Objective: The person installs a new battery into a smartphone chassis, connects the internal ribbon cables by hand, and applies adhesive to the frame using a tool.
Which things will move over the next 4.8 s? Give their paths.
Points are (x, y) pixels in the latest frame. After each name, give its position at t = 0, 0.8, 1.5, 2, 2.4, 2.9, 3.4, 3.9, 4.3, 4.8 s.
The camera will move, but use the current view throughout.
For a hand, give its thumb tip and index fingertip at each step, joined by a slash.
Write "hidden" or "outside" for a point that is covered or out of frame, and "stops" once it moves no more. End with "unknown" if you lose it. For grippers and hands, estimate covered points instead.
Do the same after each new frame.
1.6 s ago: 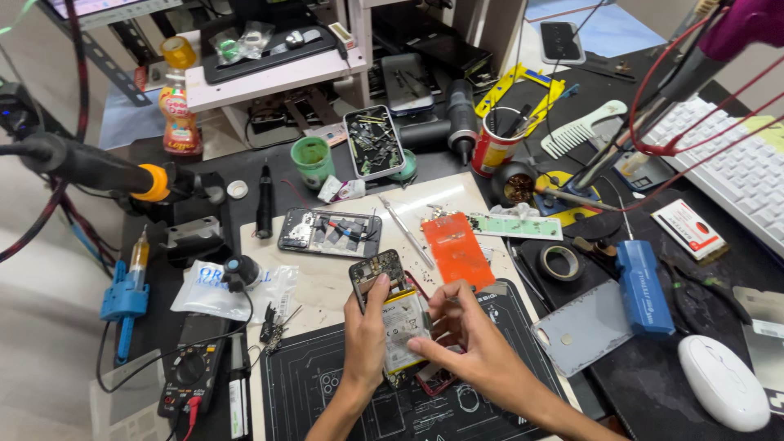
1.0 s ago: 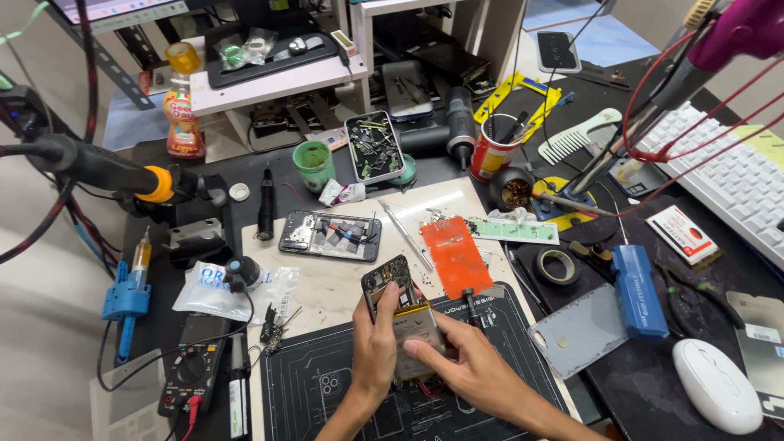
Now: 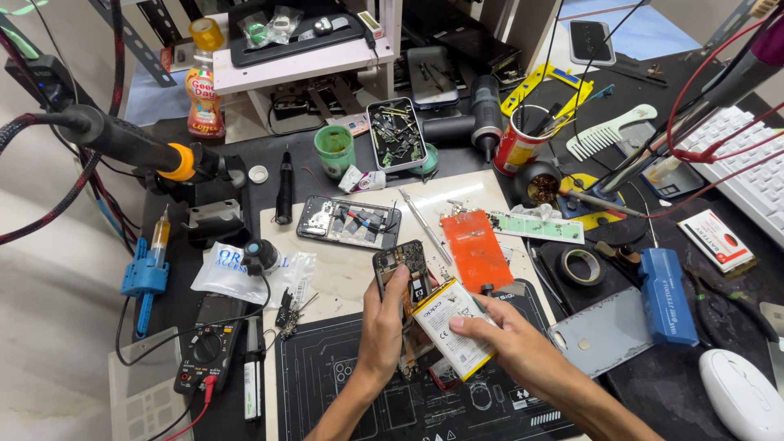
opened smartphone chassis: (409, 301) (418, 320) (416, 319) (419, 322) (419, 325) (420, 324) (422, 328) (429, 333) (437, 340) (440, 343)
white and yellow phone battery: (456, 328) (514, 260) (508, 261) (503, 267) stops
phone motherboard: (401, 261) (420, 270) (417, 269) (419, 272) (421, 275) (422, 276) (427, 281) (435, 285) (441, 292) (441, 297)
left hand: (399, 271)/(428, 282) (394, 272)/(446, 295) (385, 269)/(442, 290) (416, 317)/(441, 292) (413, 298)/(440, 293) (418, 310)/(440, 295) (421, 307)/(441, 295) (430, 314)/(444, 309) (438, 323)/(456, 309) (438, 327)/(449, 314)
right hand: (456, 322)/(439, 313) (528, 266)/(497, 256) (521, 262)/(523, 241) (512, 265)/(523, 237) (510, 267)/(521, 240) (510, 271)/(520, 240) (473, 305)/(469, 289) (454, 320)/(446, 303) (452, 321)/(453, 305) (453, 323)/(457, 309)

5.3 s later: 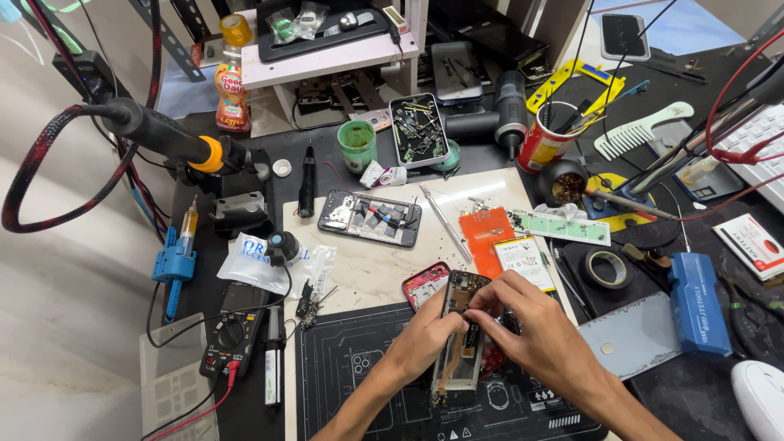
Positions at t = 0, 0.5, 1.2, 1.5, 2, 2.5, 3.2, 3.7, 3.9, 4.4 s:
phone motherboard: (464, 292) (465, 291) (464, 293) (464, 293) (463, 291) (464, 289) (468, 291) (472, 299) (476, 304) (482, 305)
left hand: (460, 322)/(471, 310) (460, 322)/(470, 311) (457, 321)/(469, 315) (458, 320)/(469, 315) (455, 321)/(469, 316) (459, 307)/(470, 311) (465, 308)/(484, 308) stops
right hand: (475, 320)/(480, 306) (473, 320)/(480, 305) (471, 322)/(480, 308) (471, 322)/(480, 309) (471, 324)/(480, 309) (477, 330)/(480, 311) (499, 296)/(497, 280) (495, 307)/(501, 291) (498, 308)/(506, 295) (501, 308)/(509, 294)

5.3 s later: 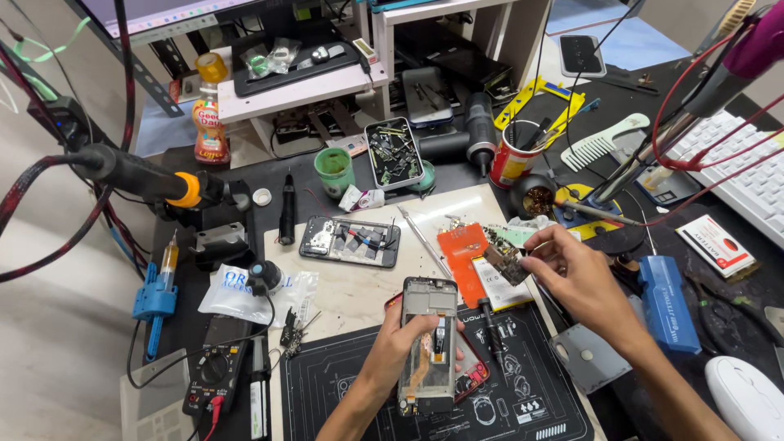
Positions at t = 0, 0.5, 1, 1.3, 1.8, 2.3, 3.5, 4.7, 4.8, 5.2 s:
opened smartphone chassis: (428, 344) (425, 342) (425, 342) (424, 342) (408, 330) (392, 322) (387, 316) (394, 318) stops
phone motherboard: (507, 260) (497, 276) (493, 278) (493, 278) (493, 278) (493, 278) (493, 278) hidden hidden hidden
red phone frame: (463, 363) (463, 363) (463, 363) (463, 363) (463, 363) (463, 363) (444, 312) (480, 251) stops
left hand: (434, 319)/(447, 310) (427, 324)/(446, 310) (429, 324)/(445, 310) (427, 324)/(445, 311) (399, 308)/(425, 294) (377, 294)/(413, 287) (375, 289)/(409, 283) (383, 292)/(409, 292) stops
right hand: (525, 262)/(532, 250) (524, 272)/(522, 260) (534, 263)/(527, 252) (519, 266)/(522, 253) (467, 335)/(456, 316) (448, 358)/(438, 328) (458, 365)/(461, 299) (469, 322)/(487, 287) (467, 330)/(484, 291) (475, 330)/(487, 297)

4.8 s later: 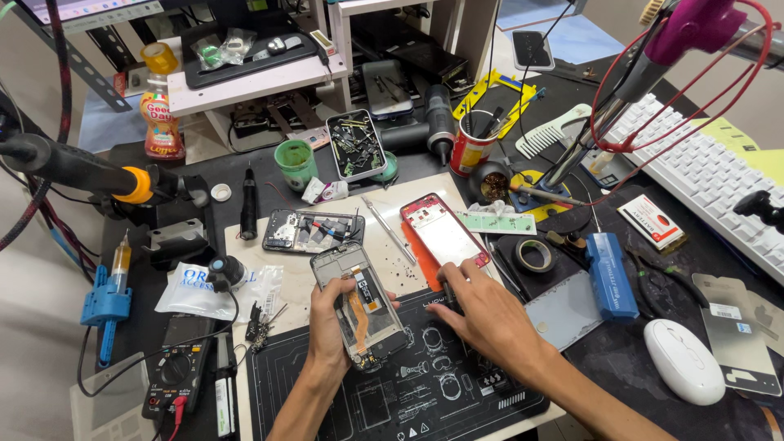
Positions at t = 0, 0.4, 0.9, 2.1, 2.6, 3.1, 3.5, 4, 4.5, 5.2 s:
opened smartphone chassis: (360, 306) (360, 306) (366, 306) (375, 289) (377, 293) (380, 285) (386, 280) (379, 281) (406, 351) (411, 385)
black precision screwdriver: (448, 292) (449, 290) (453, 289) (459, 287) (458, 282) (455, 281) (439, 286) (445, 282) (442, 270) (374, 301)
left hand: (350, 281)/(376, 284) (351, 281)/(371, 281) (356, 280)/(365, 273) (365, 276)/(365, 261) (368, 291)/(368, 260) (371, 281)/(360, 260) (376, 292)/(366, 254) (360, 271)/(353, 255) (405, 315)/(389, 302) (374, 317)/(373, 312)
right hand: (432, 312)/(446, 273) (440, 311)/(450, 279) (444, 306)/(449, 268) (431, 299)/(438, 277) (431, 299)/(439, 270) (429, 299)/(434, 273) (425, 302)/(427, 277) (423, 310)/(426, 265) (434, 295)/(448, 248) (408, 322)/(418, 275)

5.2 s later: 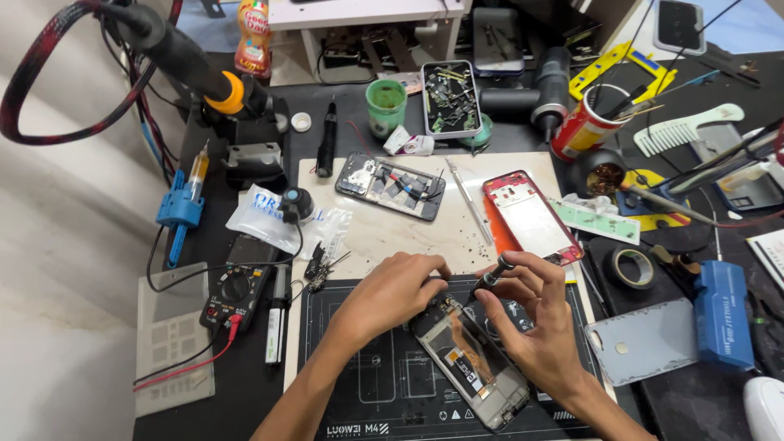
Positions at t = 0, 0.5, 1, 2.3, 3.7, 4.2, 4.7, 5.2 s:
black precision screwdriver: (491, 276) (442, 295) (435, 296) (438, 287) (428, 294) (431, 291) (434, 294) (438, 290)
left hand: (445, 283)/(442, 278) (417, 307)/(435, 288) (418, 317)/(423, 301) (433, 313)/(437, 290) (426, 321)/(421, 303) (418, 305)/(418, 292) (419, 317)/(434, 284) (423, 320)/(422, 296)
right hand: (482, 300)/(510, 254) (441, 316)/(461, 279) (431, 314)/(456, 283) (440, 304)/(444, 290) (440, 312)/(446, 292) (442, 316)/(438, 296) (448, 313)/(445, 294) (444, 309)/(451, 291)

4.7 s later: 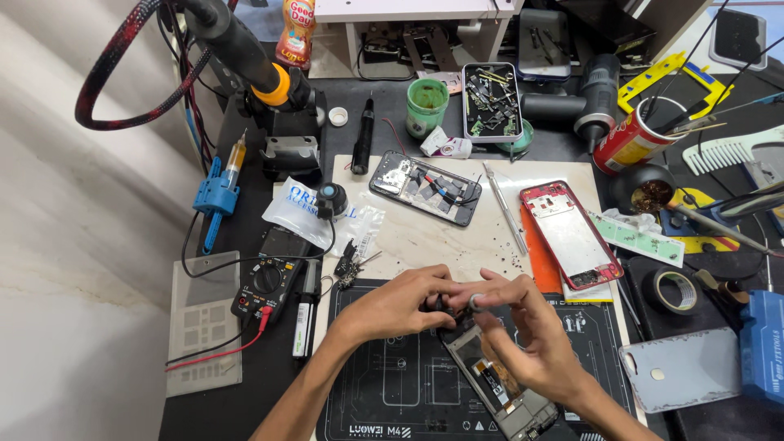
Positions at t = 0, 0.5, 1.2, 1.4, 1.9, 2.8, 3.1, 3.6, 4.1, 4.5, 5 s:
red phone frame: (570, 235) (570, 235) (560, 229) (576, 217) (495, 269) (487, 264) stops
black precision screwdriver: (470, 305) (474, 302) (595, 270) (619, 256) (550, 316) hidden hidden (548, 272) (474, 282) (516, 288) (525, 276)
green and white screw holder strip: (638, 239) (638, 239) (638, 239) (638, 239) (638, 239) (619, 232) (644, 230) (501, 270) (434, 289) stops
left hand: (451, 327)/(468, 294) (455, 330)/(454, 305) (465, 292)/(440, 303) (468, 290)/(446, 299) (467, 296)/(453, 297) (464, 295)/(455, 295) (464, 297)/(456, 298) (428, 246)/(425, 246) (415, 276)/(417, 266) (420, 281)/(418, 274) (424, 314)/(431, 264)
right hand: (483, 326)/(483, 307) (480, 322)/(489, 304) (554, 281)/(603, 221) (579, 260)/(621, 207) (517, 329)/(541, 262) (643, 255)/(646, 216) (673, 250)/(680, 208) (525, 291)/(528, 245) (449, 308)/(453, 252) (487, 310)/(495, 256) (509, 284)/(517, 249)

